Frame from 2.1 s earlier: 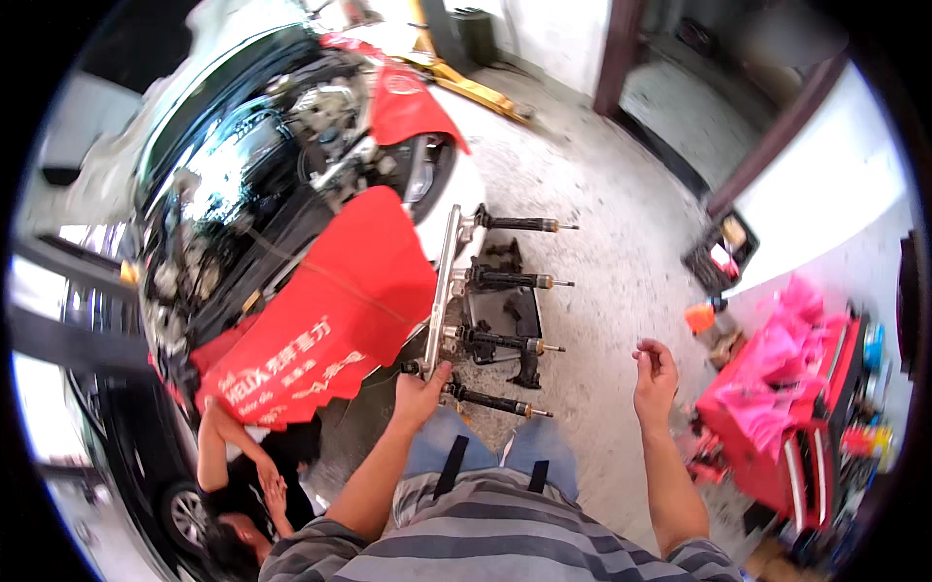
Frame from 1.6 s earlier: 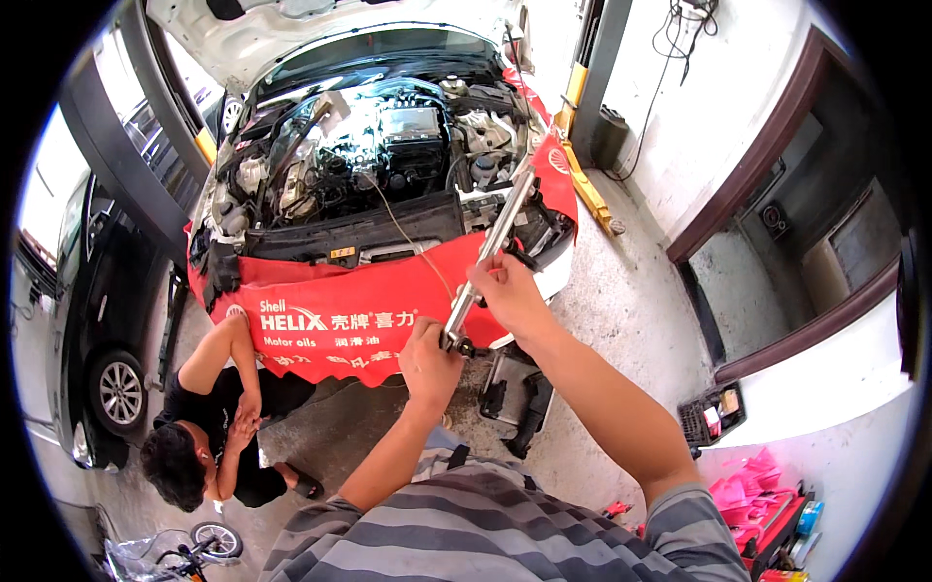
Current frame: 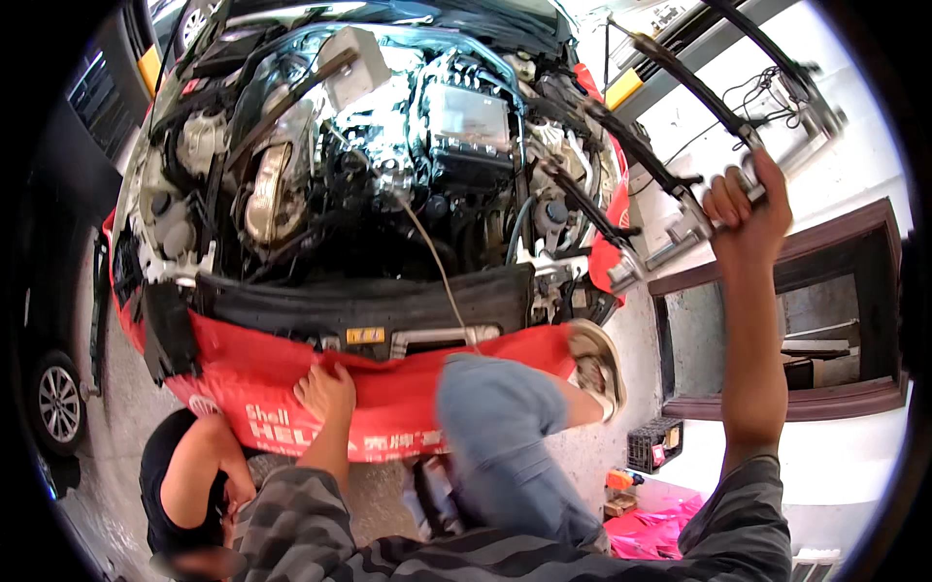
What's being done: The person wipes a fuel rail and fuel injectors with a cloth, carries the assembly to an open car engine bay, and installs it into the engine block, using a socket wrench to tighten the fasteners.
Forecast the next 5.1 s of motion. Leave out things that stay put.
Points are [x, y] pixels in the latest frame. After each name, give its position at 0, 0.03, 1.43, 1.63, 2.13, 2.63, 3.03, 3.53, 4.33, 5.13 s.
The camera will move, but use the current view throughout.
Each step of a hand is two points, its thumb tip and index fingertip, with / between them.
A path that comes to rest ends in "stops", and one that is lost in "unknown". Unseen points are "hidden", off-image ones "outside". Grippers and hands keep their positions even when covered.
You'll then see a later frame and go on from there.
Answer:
metal fuel rail with injectors: [724, 208] [713, 189] [470, 19] [485, 2] [469, 13] [449, 31] [430, 60] [430, 67] [409, 81] [396, 79]
box-shaped work lamp with metal arm: [349, 67] [349, 67] [349, 67] [349, 67] [349, 67] [349, 67] [327, 113] [341, 100] [288, 105] [316, 96]
left hand: [335, 365]/[319, 373] [332, 367]/[316, 374] [328, 389]/[317, 389] [332, 390]/[321, 387] [316, 400]/[294, 396] [305, 128]/[292, 108] [256, 154]/[251, 136] [253, 140]/[246, 126] [262, 153]/[247, 151] [400, 117]/[373, 120]
right hand: [757, 149]/[753, 178] [738, 122]/[735, 150] outside outside outside [433, 15]/[438, 24] [415, 39]/[423, 45] [411, 43]/[418, 50] [394, 59]/[401, 68] [379, 63]/[381, 73]

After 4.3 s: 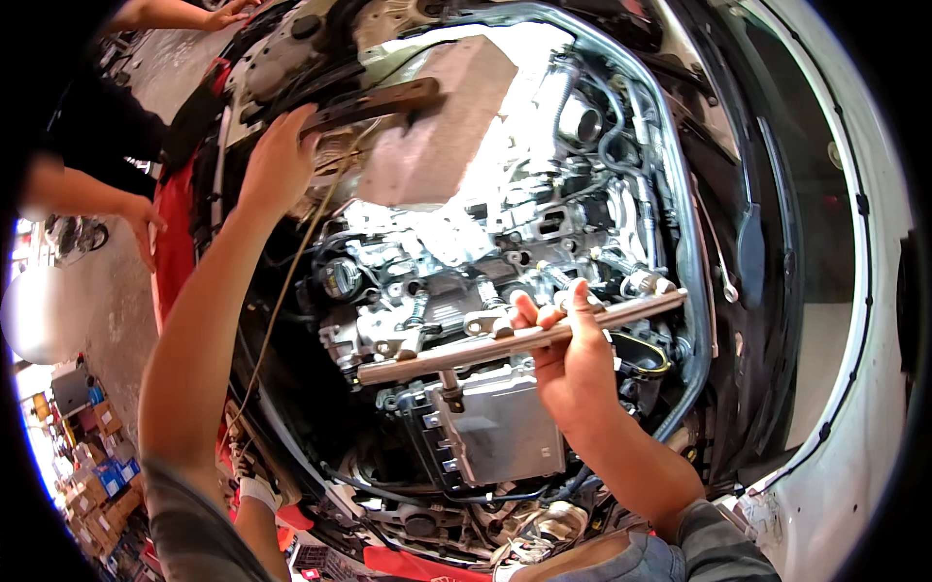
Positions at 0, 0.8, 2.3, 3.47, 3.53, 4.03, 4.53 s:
metal fuel rail with injectors: [524, 339] [516, 307] [499, 258] [492, 263] [489, 264] [497, 269] [489, 265]
box-shaped work lamp with metal arm: [434, 119] [430, 161] stops
left hand: [310, 139]/[310, 114] [400, 356]/[378, 309] [389, 303]/[359, 267] [388, 306]/[367, 277] [385, 310]/[364, 281] [388, 314]/[365, 284] [399, 304]/[384, 280]
right hand: [584, 285]/[561, 309] [573, 254]/[552, 266] [546, 248]/[535, 250] [537, 253]/[527, 256] [535, 253]/[525, 257] [536, 252]/[526, 262] [540, 246]/[525, 256]

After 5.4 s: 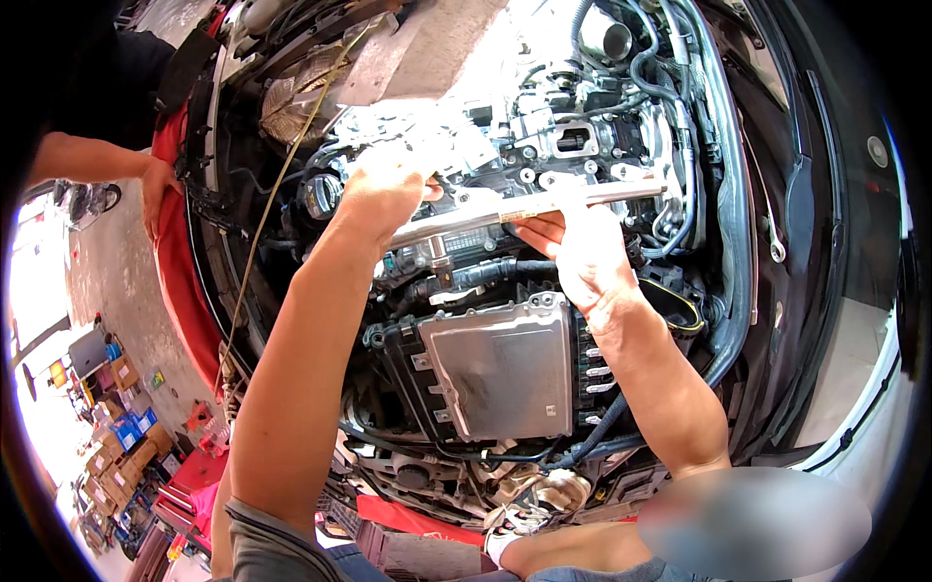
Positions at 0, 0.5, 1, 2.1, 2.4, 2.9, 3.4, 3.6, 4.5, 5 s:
metal fuel rail with injectors: [510, 210] [502, 208] [489, 200] [534, 187] stops
left hand: [432, 173]/[430, 180] [439, 150]/[444, 158] [436, 163]/[437, 160] [377, 163]/[347, 146] [391, 180]/[342, 160] [381, 172]/[342, 156] [371, 169]/[347, 139] [368, 160]/[350, 136] [380, 146]/[356, 133] [381, 146]/[358, 135]
right hand: [563, 184]/[542, 192] [559, 184]/[538, 192] [577, 186]/[568, 203] [596, 119]/[613, 97] [588, 127]/[611, 100] [592, 116]/[614, 97] [650, 180]/[649, 171] [643, 181]/[644, 179] [648, 189]/[638, 176] [641, 178]/[635, 171]

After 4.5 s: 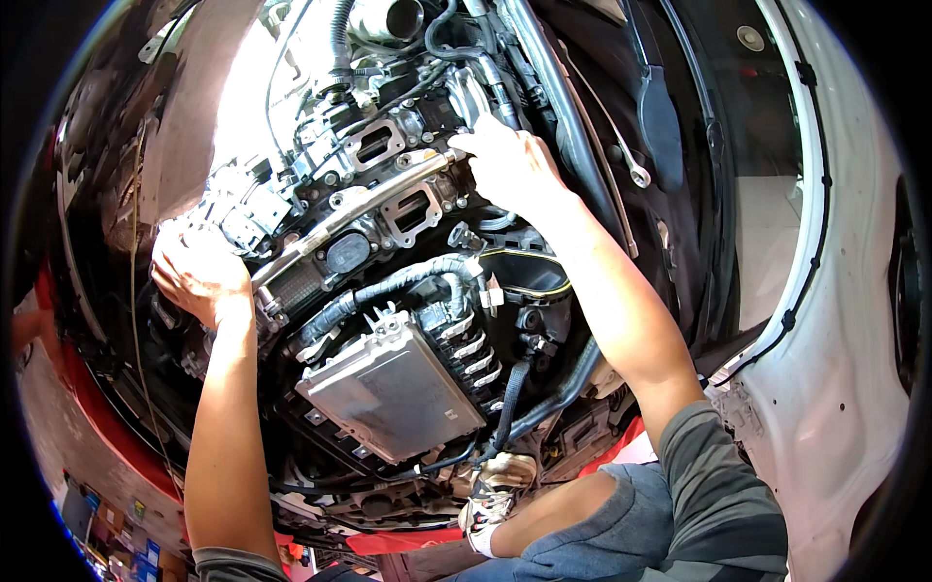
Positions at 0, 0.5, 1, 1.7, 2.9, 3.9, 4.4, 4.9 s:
right hand: [479, 158]/[465, 148] [467, 149]/[459, 145] [470, 164]/[455, 153] [466, 159]/[447, 150] [447, 142]/[433, 116] [466, 158]/[445, 125] [464, 152]/[452, 144] [465, 153]/[452, 140]

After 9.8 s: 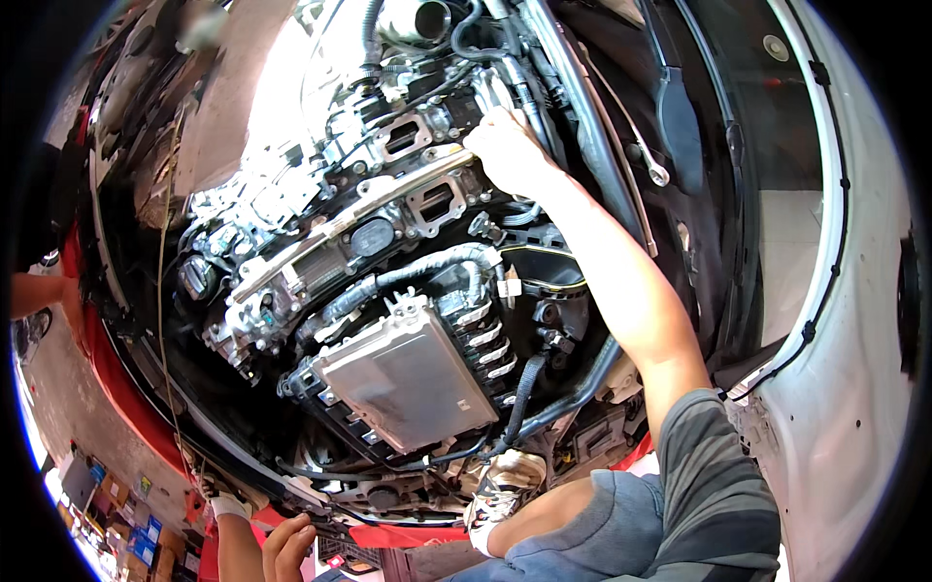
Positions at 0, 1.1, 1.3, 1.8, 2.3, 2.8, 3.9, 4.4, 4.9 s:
silver combination wrench: [626, 115] [626, 115] [626, 115] [665, 127] [543, 202] [531, 151] [491, 86] [539, 77] [538, 148]
left hand: [342, 577]/[309, 532] [336, 570]/[295, 523] [338, 539]/[315, 494] [445, 335]/[434, 301] [458, 340]/[445, 309] [451, 341]/[447, 316] [451, 341]/[446, 318] [452, 333]/[439, 299] [237, 247]/[231, 235]
right hand: [480, 154]/[472, 150] [491, 140]/[489, 123] [639, 145]/[645, 132] [694, 192]/[691, 180] [581, 249]/[579, 227] [561, 153]/[569, 148] outside/[520, 48] outside/[585, 53] [629, 129]/[585, 171]

